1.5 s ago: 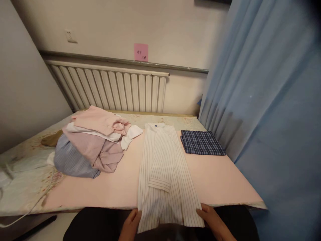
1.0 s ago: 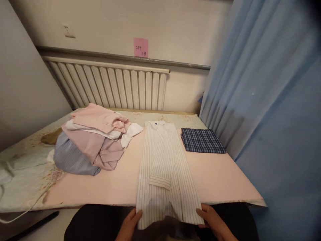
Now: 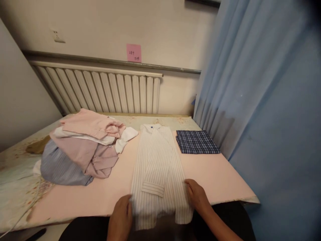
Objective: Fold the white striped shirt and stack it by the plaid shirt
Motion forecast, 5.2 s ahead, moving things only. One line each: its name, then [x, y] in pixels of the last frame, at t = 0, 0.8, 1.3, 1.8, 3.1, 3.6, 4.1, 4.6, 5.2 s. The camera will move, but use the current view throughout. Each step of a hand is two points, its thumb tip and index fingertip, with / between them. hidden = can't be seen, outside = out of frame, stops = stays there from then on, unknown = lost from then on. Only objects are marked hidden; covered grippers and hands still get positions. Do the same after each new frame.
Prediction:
white striped shirt: [159, 171] [159, 165] stops
left hand: [129, 201]/[131, 196] [146, 183]/[144, 174] [146, 184]/[144, 174] [150, 176]/[149, 168] [141, 174]/[139, 166] [133, 173]/[132, 168] [130, 181]/[133, 182] stops
right hand: [188, 185]/[184, 181] [175, 181]/[171, 172] stops

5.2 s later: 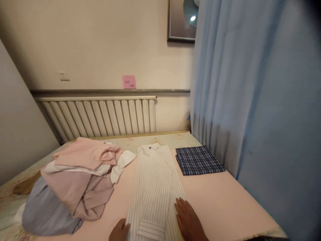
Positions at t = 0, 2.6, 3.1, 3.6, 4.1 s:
white striped shirt: [156, 195] [157, 189] [155, 185] [153, 186] [152, 186]
right hand: [181, 215]/[175, 205] [135, 148]/[137, 147] [135, 158]/[135, 155] [133, 163]/[134, 158] [155, 198]/[151, 186]

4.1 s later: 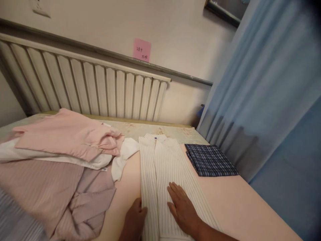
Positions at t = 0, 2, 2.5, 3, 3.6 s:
white striped shirt: [168, 187] hidden [178, 214] [184, 215] [183, 213]
right hand: [172, 203]/[168, 188] outside/[217, 225] outside/[228, 240] outside/[227, 228] outside/[215, 227]

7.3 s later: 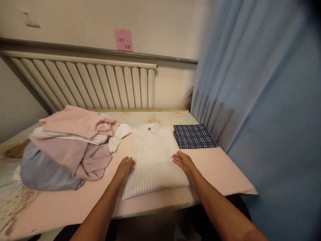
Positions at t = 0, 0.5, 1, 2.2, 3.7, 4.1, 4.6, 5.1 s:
left hand: [133, 158]/[132, 157] [158, 178]/[159, 168] [144, 171]/[142, 162] [157, 182]/[158, 172] [150, 184]/[149, 173] [147, 185]/[145, 174] [144, 177]/[142, 167] [148, 163]/[147, 154]
right hand: [179, 150]/[176, 151] [163, 178]/[157, 168] [168, 170]/[167, 161] [168, 185]/[164, 175] [160, 182]/[158, 171] [171, 179]/[169, 169] stops

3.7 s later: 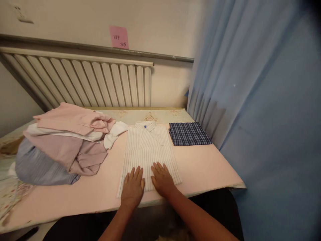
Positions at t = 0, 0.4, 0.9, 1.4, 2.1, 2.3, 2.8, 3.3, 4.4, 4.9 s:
white striped shirt: [149, 157] [149, 157] [149, 157] [149, 157] [149, 157] [149, 157] [149, 157] [149, 157] [148, 157] [150, 183]
left hand: [143, 179]/[143, 169] [140, 179]/[138, 169] [137, 172]/[136, 163] [142, 159]/[142, 151] [142, 158]/[141, 150] [141, 159]/[140, 150] [135, 174]/[136, 164] [131, 192]/[132, 178] [119, 189]/[125, 179] unknown
right hand: [152, 177]/[151, 167] [163, 174]/[162, 164] [163, 174]/[161, 165] [164, 173]/[161, 164] [150, 160]/[149, 152] [157, 157]/[158, 149] [166, 173]/[164, 162] [172, 189]/[168, 177] [182, 178]/[173, 173] [197, 205]/[189, 197]

